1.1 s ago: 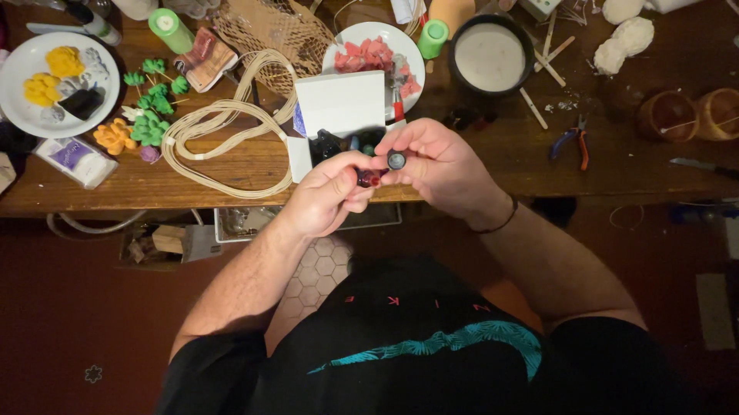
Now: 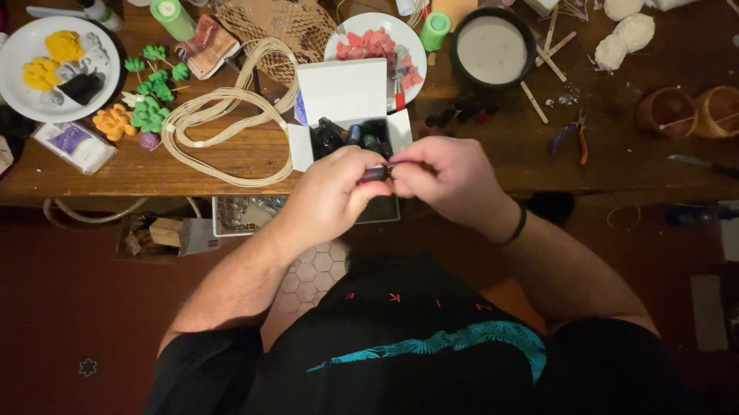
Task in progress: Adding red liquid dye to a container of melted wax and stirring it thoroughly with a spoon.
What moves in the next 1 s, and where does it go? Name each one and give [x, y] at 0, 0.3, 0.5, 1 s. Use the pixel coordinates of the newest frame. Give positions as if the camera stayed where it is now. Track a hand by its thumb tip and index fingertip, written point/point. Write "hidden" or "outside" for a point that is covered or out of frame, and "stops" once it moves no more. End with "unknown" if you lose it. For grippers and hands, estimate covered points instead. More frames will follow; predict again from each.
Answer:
small red dye bottle: [374, 173] [382, 176] [383, 181] [362, 196]
small black bottle cap: [390, 169] [398, 174] [407, 178] hidden
left hand: [393, 186]/[386, 163] [397, 191]/[388, 167] [398, 196]/[390, 172] [382, 212]/[368, 181]
right hand: [393, 170]/[397, 166] [400, 167]/[402, 175] [411, 161]/[407, 210] [372, 222]/[373, 187]

